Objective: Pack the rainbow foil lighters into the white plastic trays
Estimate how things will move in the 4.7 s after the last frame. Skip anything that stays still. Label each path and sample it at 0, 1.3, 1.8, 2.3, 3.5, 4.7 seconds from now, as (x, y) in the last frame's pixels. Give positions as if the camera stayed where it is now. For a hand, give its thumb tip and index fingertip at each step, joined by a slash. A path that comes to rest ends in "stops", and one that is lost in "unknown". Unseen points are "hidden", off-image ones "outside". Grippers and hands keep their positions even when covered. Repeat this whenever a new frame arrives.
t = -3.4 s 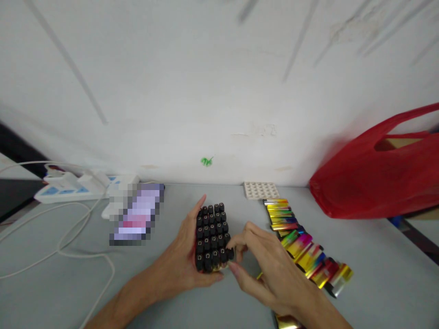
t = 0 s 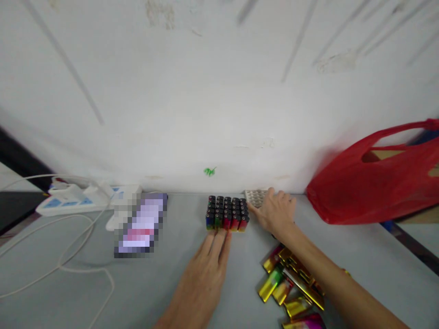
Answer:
white tray packed with rainbow lighters: (227, 214) (230, 191) stops
white plastic slotted tray: (261, 198) (241, 229) (229, 248) (230, 267) (234, 273) (234, 273)
gold and silver foil lighter: (277, 208) (277, 208) (277, 208) (277, 208) (272, 211) (271, 240)
left hand: (209, 260)/(230, 234) (218, 213)/(223, 210) (228, 227)/(225, 219) (226, 238)/(230, 230) (222, 246)/(227, 228) (224, 249)/(226, 225)
right hand: (248, 201)/(269, 198) (237, 254)/(246, 215) (237, 282)/(230, 231) (247, 305)/(230, 261) (273, 213)/(270, 214) (264, 218)/(276, 253)

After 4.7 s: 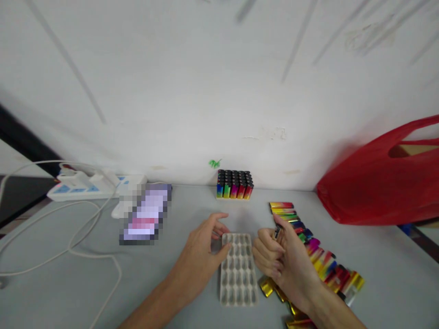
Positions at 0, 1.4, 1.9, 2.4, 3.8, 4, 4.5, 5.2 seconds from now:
gold and silver foil lighter: (278, 238) (275, 240) (271, 239) (260, 239) (230, 238) stops
red and gold foil lighter: (281, 205) (281, 205) (281, 205) (281, 205) (281, 205) (279, 207) (265, 204) (275, 213)
left hand: (227, 244)/(230, 220) (227, 242)/(225, 214) (227, 243)/(227, 218) (228, 242)/(226, 216) (233, 250)/(234, 228) (234, 250)/(234, 231) stops
right hand: (271, 214)/(283, 251) (267, 221)/(282, 256) (268, 219)/(277, 254) (261, 224)/(245, 231) (280, 200)/(294, 201) (272, 201)/(288, 204) (263, 211)/(260, 193) (266, 214)/(264, 225)

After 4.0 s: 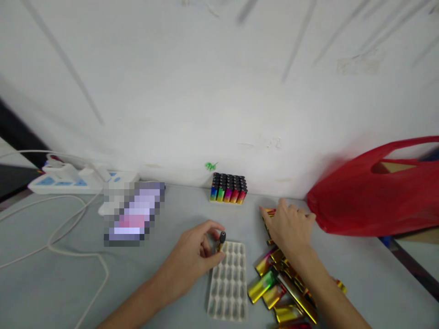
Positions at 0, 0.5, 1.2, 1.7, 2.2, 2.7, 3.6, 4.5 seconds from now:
red and gold foil lighter: (270, 213) (258, 210) (265, 218) (273, 234) (261, 237) (257, 240) (255, 241) (230, 238)
right hand: (264, 207)/(280, 211) (255, 217)/(253, 199) (258, 219)/(255, 230) (267, 211)/(272, 252) (253, 220)/(262, 253) (252, 225)/(261, 259) (248, 228)/(259, 260) (228, 233)/(226, 237)

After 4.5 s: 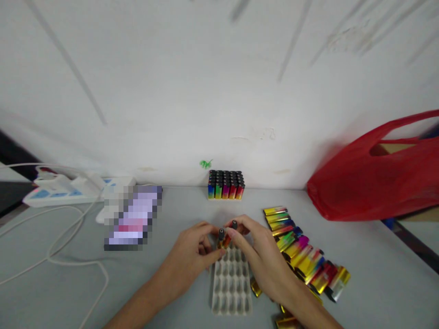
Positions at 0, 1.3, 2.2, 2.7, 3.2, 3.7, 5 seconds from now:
gold and silver foil lighter: (275, 211) (251, 219) (253, 228) (258, 222) (260, 232) (258, 234) (252, 231)
left hand: (226, 250)/(226, 240) (229, 252)/(227, 250) (228, 252)/(225, 250) (230, 253)/(228, 247) (230, 251)/(225, 250) stops
right hand: (227, 229)/(225, 233) (250, 219)/(247, 214) (250, 208)/(242, 200) (256, 204)/(261, 238) (250, 215)/(266, 247) (250, 221)/(264, 252) (251, 210)/(256, 245)

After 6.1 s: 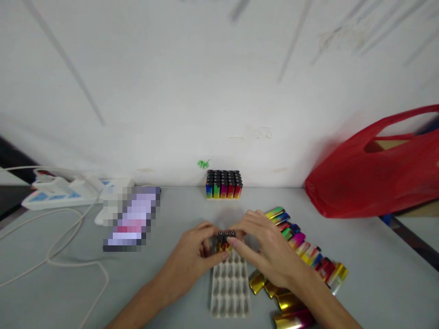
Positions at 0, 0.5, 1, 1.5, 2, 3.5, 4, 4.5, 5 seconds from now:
green and gold foil lighter: (274, 213) (274, 213) (251, 216) (259, 217) (259, 226) (253, 224) (243, 231) (238, 236) (236, 238)
blue and gold foil lighter: (280, 218) (280, 218) (280, 218) (280, 218) (280, 218) (280, 218) (280, 218) (280, 218) (267, 217)
right hand: (229, 243)/(228, 243) (266, 212)/(276, 210) (242, 216)/(245, 199) (258, 197)/(262, 230) (250, 217)/(265, 238) (251, 204)/(252, 234) (243, 213)/(236, 226) (236, 232)/(240, 241) (260, 212)/(261, 211)

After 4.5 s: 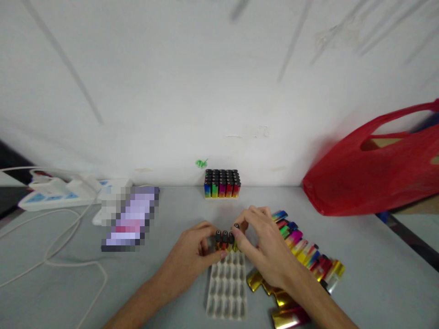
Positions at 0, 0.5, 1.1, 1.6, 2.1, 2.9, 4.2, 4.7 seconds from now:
blue and gold foil lighter: (279, 217) (265, 215) (255, 214) (244, 208) (262, 215) (259, 225) (248, 219) (243, 228)
right hand: (234, 231)/(238, 239) (258, 211)/(259, 210) (252, 222)/(248, 199) (239, 214)/(238, 199) (260, 198)/(264, 230) (249, 215)/(264, 241) (246, 207)/(238, 219) (236, 220)/(244, 228)

